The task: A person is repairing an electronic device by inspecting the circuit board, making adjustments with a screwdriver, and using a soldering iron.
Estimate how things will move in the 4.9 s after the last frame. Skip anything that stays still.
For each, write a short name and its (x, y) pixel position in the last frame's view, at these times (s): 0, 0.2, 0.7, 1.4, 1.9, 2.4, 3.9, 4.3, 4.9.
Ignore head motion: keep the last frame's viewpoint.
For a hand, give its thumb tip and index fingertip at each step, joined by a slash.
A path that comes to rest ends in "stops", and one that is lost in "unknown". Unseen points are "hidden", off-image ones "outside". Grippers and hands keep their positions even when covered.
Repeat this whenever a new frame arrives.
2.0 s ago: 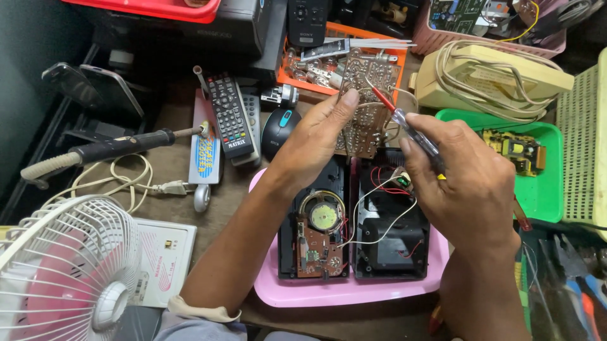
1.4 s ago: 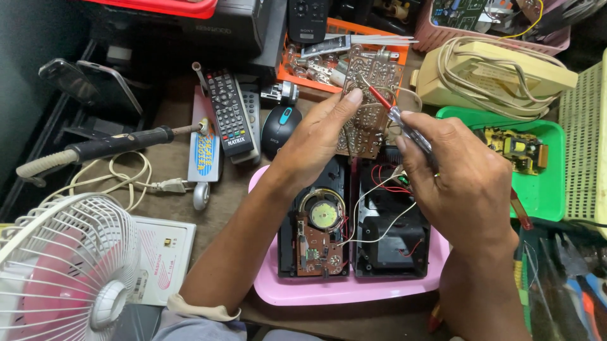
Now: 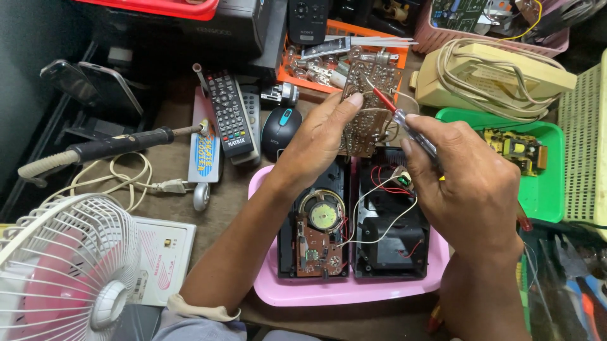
brown circuit board with wires: (369, 108) (369, 109) (365, 107) (363, 106) (362, 107) (357, 104) (348, 98) (372, 114) (380, 122)
clear and red tester screwdriver: (406, 124) (404, 124) (406, 129) (408, 144) (389, 153) (400, 148) (474, 137) (422, 130) (438, 132)
left hand: (357, 95)/(377, 90) (358, 96)/(378, 90) (348, 85)/(380, 84) (339, 85)/(357, 79) (341, 82)/(376, 84) (333, 80)/(375, 89) (337, 77)/(367, 72) (364, 94)/(390, 107) (370, 100)/(400, 104)
right hand: (405, 139)/(410, 120) (404, 138)/(409, 118) (407, 141)/(409, 123) (413, 160)/(414, 142) (394, 168)/(392, 149) (408, 166)/(402, 143) (444, 131)/(453, 120) (389, 132)/(404, 112) (415, 130)/(416, 128)

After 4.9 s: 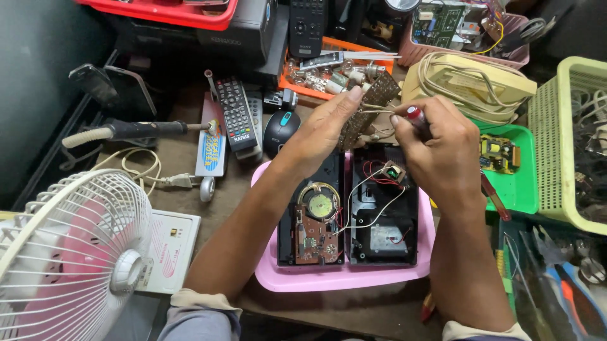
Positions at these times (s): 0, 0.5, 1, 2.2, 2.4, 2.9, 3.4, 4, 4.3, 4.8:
brown circuit board with wires: (368, 111) (380, 114) (383, 121) (386, 133) (385, 136) (379, 113) (369, 95) stops
clear and red tester screwdriver: (417, 118) (438, 112) (446, 108) (449, 107) (446, 109) (477, 104) (459, 106) (473, 102) (479, 103) (430, 118)
left hand: (359, 90)/(385, 97) (372, 116)/(380, 108) (371, 128)/(386, 110) (373, 132)/(393, 126) (372, 135)/(394, 128) (367, 116)/(382, 108) (358, 96)/(372, 78) (359, 101)/(375, 82) (358, 97)/(375, 79) (358, 96)/(374, 77)
right hand: (398, 117)/(399, 116) (416, 104)/(419, 103) (426, 90)/(428, 86) (423, 89)/(427, 88) (416, 91)/(420, 88) (443, 90)/(448, 83) (433, 97)/(433, 92) (443, 86)/(447, 69) (453, 88)/(450, 81) (405, 113)/(404, 97)

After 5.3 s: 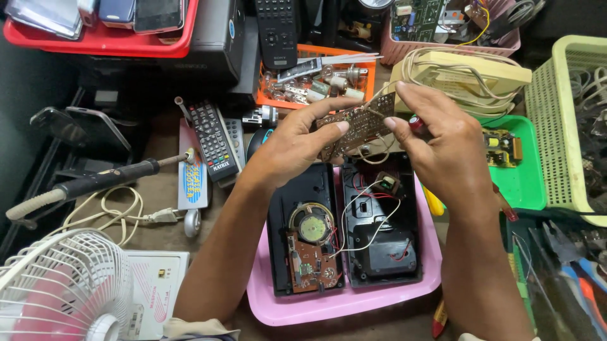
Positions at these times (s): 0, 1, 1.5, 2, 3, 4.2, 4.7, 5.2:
brown circuit board with wires: (358, 126) (367, 144) (365, 139) (362, 135) (361, 139) (366, 135) stops
clear and red tester screwdriver: (417, 125) (416, 134) (416, 132) (426, 123) (416, 127) (431, 122) (434, 121) (437, 122)
left hand: (346, 126)/(363, 100) (358, 145)/(377, 125) (350, 138)/(370, 121) (347, 134)/(368, 113) (364, 120)/(364, 102) (344, 113)/(352, 109) (346, 116)/(356, 114) (356, 114)/(359, 107)
right hand: (390, 121)/(397, 86) (382, 123)/(380, 120) (389, 130)/(389, 110) (399, 121)/(397, 110) (385, 126)/(382, 119) (399, 122)/(396, 115) stops

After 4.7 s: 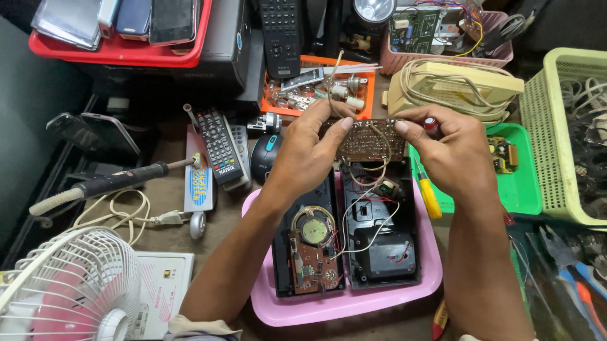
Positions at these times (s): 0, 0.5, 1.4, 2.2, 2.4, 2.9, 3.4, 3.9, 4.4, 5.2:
clear and red tester screwdriver: (432, 126) (433, 126) (481, 115) (469, 114) (455, 117) (423, 127) (421, 127) (414, 128) (418, 125) (408, 132)
right hand: (399, 125)/(397, 120) (399, 124)/(399, 117) (460, 93)/(451, 88) (484, 101)/(489, 106) (463, 112)/(472, 106) (426, 128)/(438, 115) (424, 130)/(435, 114) (421, 123)/(425, 122) (432, 108)/(440, 121) (418, 141)/(419, 130)

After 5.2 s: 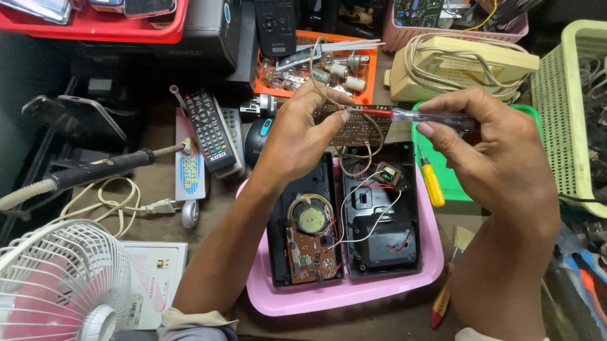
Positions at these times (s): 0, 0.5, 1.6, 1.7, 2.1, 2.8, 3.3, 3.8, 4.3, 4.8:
clear and red tester screwdriver: (413, 116) (419, 116) (416, 115) (415, 115) (415, 115) (454, 99) (417, 109) (411, 111) stops
right hand: (423, 126)/(424, 114) (432, 117)/(437, 106) (434, 106)/(437, 108) (434, 106)/(436, 108) (434, 107)/(438, 108) (434, 93)/(431, 94) (399, 109)/(397, 108) (395, 112)/(397, 111) stops

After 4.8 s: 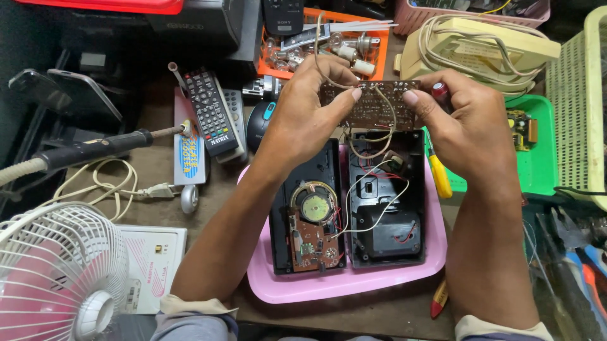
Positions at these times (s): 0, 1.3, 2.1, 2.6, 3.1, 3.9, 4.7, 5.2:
brown circuit board with wires: (372, 105) (316, 113) (322, 170) (322, 171) (321, 171) (320, 170) (320, 171) hidden
clear and red tester screwdriver: (440, 92) hidden hidden (374, 231) stops
black-handled soldering iron: (99, 148) (99, 148) (99, 148) (99, 148) (91, 151) (90, 10) (63, 44) outside
left hand: (355, 91)/(353, 86) (288, 108)/(283, 109) (313, 165)/(308, 159) (314, 160)/(308, 155) (297, 158)/(294, 158) (304, 160)/(297, 161) (302, 156)/(295, 157) (302, 164)/(288, 134)
right hand: (408, 96)/(412, 93) (442, 137)/(436, 137) (461, 175)/(466, 173) (424, 128)/(423, 123) (137, 161)/(125, 136) (132, 51)/(134, 25) (117, 93)/(111, 67) outside

